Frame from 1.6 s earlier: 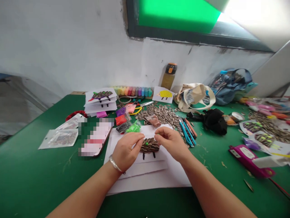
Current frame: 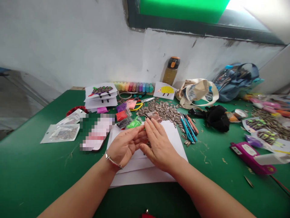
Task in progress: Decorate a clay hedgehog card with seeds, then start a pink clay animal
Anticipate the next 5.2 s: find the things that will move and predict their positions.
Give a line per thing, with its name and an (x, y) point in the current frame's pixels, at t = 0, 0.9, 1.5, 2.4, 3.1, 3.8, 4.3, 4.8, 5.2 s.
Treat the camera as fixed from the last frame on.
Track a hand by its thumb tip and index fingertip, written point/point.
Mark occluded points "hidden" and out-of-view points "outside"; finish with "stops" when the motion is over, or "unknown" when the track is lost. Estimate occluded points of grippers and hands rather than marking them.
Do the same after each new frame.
left hand: (140, 129)/(148, 125) (140, 130)/(141, 128) (143, 142)/(144, 139) (144, 144)/(144, 145) stops
right hand: (141, 145)/(144, 123) (163, 127)/(162, 132) (158, 136)/(153, 138) (156, 138)/(154, 141) (156, 138)/(156, 143) (157, 137)/(156, 142) (156, 140)/(155, 144) (157, 140)/(155, 143) (157, 139)/(155, 141)

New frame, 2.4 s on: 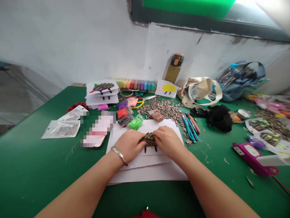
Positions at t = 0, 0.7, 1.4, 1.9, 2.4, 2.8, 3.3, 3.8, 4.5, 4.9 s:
bag of green clay: (135, 124) (135, 124) (135, 124) (135, 124) (135, 124) (135, 124) (135, 124) (136, 123) (148, 126) (149, 127)
left hand: (145, 142)/(145, 143) (146, 142)/(145, 143) (145, 142)/(146, 142) (145, 142)/(146, 142) (145, 142)/(145, 143) (145, 143)/(145, 143) (143, 135)/(143, 135) (133, 128)/(135, 121) (140, 131)/(146, 123) (141, 132)/(148, 122)
right hand: (157, 136)/(155, 139) (157, 136)/(157, 141) (158, 136)/(157, 140) (158, 138)/(156, 142) (158, 138)/(156, 141) (158, 138)/(156, 140) (160, 135)/(158, 138) (162, 131)/(160, 137) (158, 131)/(156, 124) (157, 132)/(153, 125)

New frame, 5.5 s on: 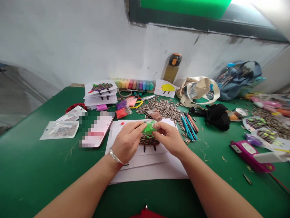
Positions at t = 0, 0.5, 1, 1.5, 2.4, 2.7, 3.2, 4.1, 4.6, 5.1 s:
bag of green clay: (148, 128) (148, 127) (147, 127) (148, 128) (148, 127) (148, 126) (147, 125) (132, 115) (131, 114) (138, 121)
bag of black clay: hidden hidden hidden hidden hidden hidden hidden (123, 122) (122, 121) (129, 122)
small pinch of green clay: hidden hidden hidden hidden hidden hidden (158, 125) (162, 122) (162, 120) hidden
left hand: (141, 133)/(149, 125) (139, 131)/(147, 123) (138, 130)/(145, 123) (139, 132)/(146, 124) (139, 132)/(146, 124) (139, 131)/(145, 123) (138, 130)/(144, 122) (127, 121)/(128, 113) (127, 120)/(125, 112) (133, 124)/(131, 118)
right hand: (155, 133)/(153, 131) (154, 134)/(155, 132) (153, 134)/(151, 132) (154, 134)/(153, 135) (155, 132)/(156, 133) (155, 130)/(158, 132) (160, 127)/(161, 128) (164, 121)/(164, 124) (163, 122)/(163, 121) (165, 120)/(167, 125)

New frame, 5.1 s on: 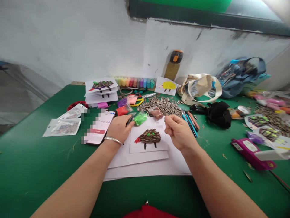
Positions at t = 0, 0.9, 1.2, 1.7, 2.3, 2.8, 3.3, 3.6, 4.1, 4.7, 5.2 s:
left hand: (134, 121)/(132, 116) (149, 131)/(151, 130) (146, 133)/(149, 134) (150, 132)/(150, 138) (151, 134)/(150, 137) (150, 131)/(149, 136) (152, 133)/(151, 142) (151, 134)/(150, 133) (150, 132)/(148, 132) (147, 130)/(147, 128) (150, 130)/(147, 137)
right hand: (166, 117)/(168, 123) (151, 134)/(144, 135) (150, 134)/(143, 138) (150, 134)/(149, 136) (149, 134)/(148, 130) (151, 132)/(143, 130) (148, 136)/(141, 134) (152, 133)/(146, 128) (155, 129)/(151, 126) (159, 124)/(156, 122) (158, 127)/(154, 124)

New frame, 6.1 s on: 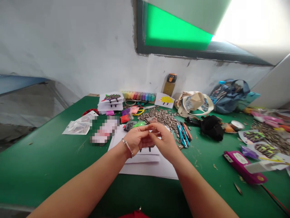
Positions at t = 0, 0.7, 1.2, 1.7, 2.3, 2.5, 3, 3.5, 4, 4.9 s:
left hand: (155, 132)/(157, 128) (145, 129)/(148, 127) (130, 122)/(138, 121) (133, 123)/(140, 123) (134, 122)/(138, 124) (136, 122)/(139, 126) (146, 131)/(150, 135) (147, 131)/(151, 137) (147, 131)/(153, 136) (138, 123)/(140, 126)
right hand: (152, 134)/(148, 128) (153, 130)/(151, 131) (153, 128)/(151, 128) (153, 130)/(151, 129) (154, 134)/(152, 134) (155, 136)/(154, 139) (149, 134)/(144, 130) (148, 135)/(145, 134) (149, 136)/(147, 131) (156, 135)/(155, 136)

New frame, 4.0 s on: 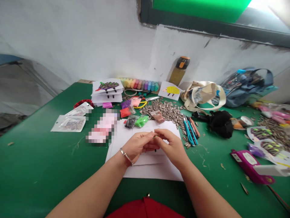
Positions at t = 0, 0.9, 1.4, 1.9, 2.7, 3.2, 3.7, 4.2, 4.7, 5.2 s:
white card with seed-covered clay hedgehog: (151, 153) (151, 153) (151, 153) (151, 153) (151, 153) (151, 153) (151, 153) (149, 141) (150, 140) (154, 138)
left hand: (156, 133)/(161, 138) (144, 122)/(145, 124) (146, 126)/(147, 126) (146, 128)/(147, 128) (146, 129)/(147, 128) (141, 128)/(144, 127) (136, 127)/(138, 126) (134, 127)/(137, 124) (135, 127)/(138, 125) (137, 128)/(137, 122)
right hand: (156, 136)/(154, 130) (164, 135)/(162, 136) (159, 139)/(156, 141) (160, 143)/(155, 141) (159, 143)/(156, 143) (162, 139)/(159, 141) (165, 136)/(160, 131) (164, 135)/(160, 128) (165, 132)/(163, 133) (168, 129)/(166, 130)

